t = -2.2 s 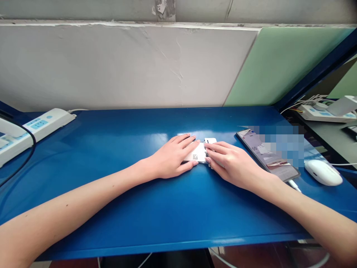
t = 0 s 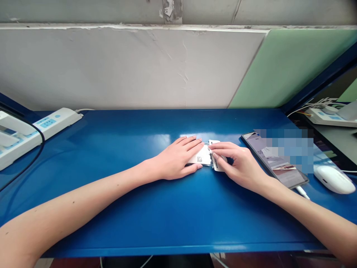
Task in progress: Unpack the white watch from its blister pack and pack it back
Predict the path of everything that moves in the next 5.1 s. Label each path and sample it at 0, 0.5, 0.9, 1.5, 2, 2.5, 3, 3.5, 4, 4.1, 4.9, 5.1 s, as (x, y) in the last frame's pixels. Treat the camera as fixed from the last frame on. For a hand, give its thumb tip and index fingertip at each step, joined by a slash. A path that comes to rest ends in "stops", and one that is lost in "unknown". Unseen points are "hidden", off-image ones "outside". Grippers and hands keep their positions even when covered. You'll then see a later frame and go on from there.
clear plastic watch pack with white card: (203, 155) (203, 155) (202, 155) (199, 156) (208, 152) (212, 143) (208, 158) (208, 157) (206, 153) stops
white wristwatch: hidden hidden hidden hidden hidden (213, 140) (209, 154) (210, 153) (209, 150) stops
right hand: (216, 155)/(207, 158) (216, 161)/(203, 157) (214, 167)/(205, 162) (209, 161)/(197, 151) (219, 147)/(210, 140) (233, 137)/(227, 140) (219, 139)/(222, 148) (222, 150)/(213, 144) (210, 172)/(206, 141) (211, 172)/(205, 140) (214, 171)/(211, 137) (215, 171)/(211, 138)

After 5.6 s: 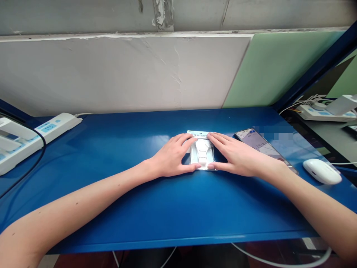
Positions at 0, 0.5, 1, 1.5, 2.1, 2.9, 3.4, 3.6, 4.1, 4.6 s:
left hand: (200, 167)/(199, 141) (200, 166)/(199, 140) (200, 165)/(199, 140) (200, 165)/(200, 140) (200, 165)/(200, 140) (199, 165)/(200, 140) (198, 160)/(199, 140) (197, 161)/(200, 141) (196, 157)/(191, 138) (193, 162)/(190, 137)
right hand: (208, 168)/(206, 137) (207, 167)/(206, 137) (207, 167)/(206, 137) (206, 167)/(205, 139) (207, 167)/(205, 138) (208, 167)/(204, 137) (211, 151)/(211, 151) (208, 155)/(204, 139) (211, 161)/(210, 135) (212, 162)/(209, 133)

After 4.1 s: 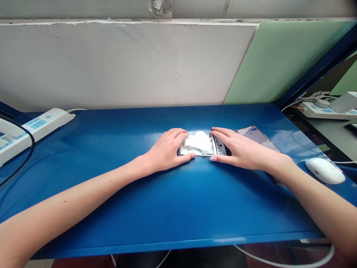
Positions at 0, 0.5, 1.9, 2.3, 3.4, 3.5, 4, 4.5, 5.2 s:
left hand: (196, 155)/(190, 136) (193, 160)/(189, 135) (184, 144)/(193, 140) (180, 143)/(191, 134) (190, 151)/(191, 133) stops
right hand: (211, 160)/(210, 132) (212, 161)/(209, 130) (220, 146)/(207, 140) (220, 134)/(217, 132) (211, 160)/(204, 134) stops

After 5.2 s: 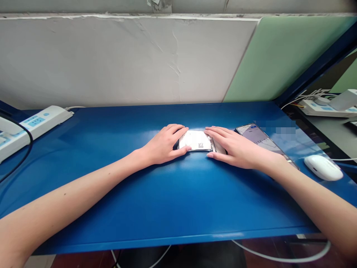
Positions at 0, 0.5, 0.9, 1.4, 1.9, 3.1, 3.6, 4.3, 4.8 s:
left hand: (190, 148)/(189, 130) (190, 152)/(189, 130) (191, 156)/(191, 130) (190, 149)/(191, 134) (184, 144)/(188, 140) (189, 154)/(195, 140) (190, 156)/(197, 138) (189, 152)/(193, 136) (189, 150)/(191, 131)
right hand: (208, 156)/(204, 132) (207, 156)/(208, 130) (208, 159)/(207, 130) (210, 155)/(206, 130) (217, 144)/(208, 143) (208, 150)/(204, 140) (211, 149)/(204, 141) (216, 142)/(209, 139) (212, 142)/(208, 141)

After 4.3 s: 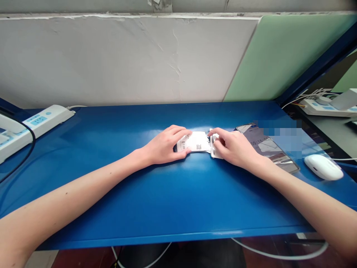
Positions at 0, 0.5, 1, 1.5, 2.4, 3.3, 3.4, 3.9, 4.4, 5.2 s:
right hand: (216, 141)/(209, 138) (213, 141)/(209, 140) (208, 147)/(204, 139) (208, 147)/(203, 138) (208, 147)/(204, 137) (208, 147)/(203, 136) (208, 147)/(203, 136) (207, 145)/(202, 137) (207, 148)/(204, 146) (212, 143)/(208, 141)

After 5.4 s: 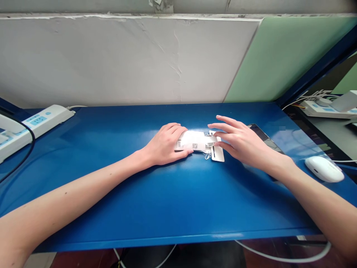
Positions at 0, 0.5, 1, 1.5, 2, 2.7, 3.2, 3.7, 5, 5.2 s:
clear plastic watch pack with white card: (198, 142) (199, 143) (198, 142) (197, 143) (197, 142) (196, 144) (193, 146) (181, 143) stops
white wristwatch: (213, 140) (215, 140) (214, 141) (219, 140) (220, 136) (237, 125) (213, 118) (201, 123) (198, 117) (197, 119)
left hand: (191, 152)/(189, 133) (192, 152)/(190, 134) (192, 152)/(190, 134) (191, 153)/(190, 133) (190, 151)/(189, 135) (188, 152)/(188, 133) (190, 158)/(191, 128) (201, 148)/(197, 153) (198, 147)/(211, 160) (198, 148)/(212, 161)
right hand: (216, 143)/(212, 143) (213, 148)/(208, 139) (210, 144)/(208, 137) (212, 147)/(212, 139) (215, 140)/(215, 136) (222, 132)/(226, 118) (206, 114)/(201, 116) (198, 110)/(191, 117) (208, 102)/(180, 115) (208, 106)/(182, 116)

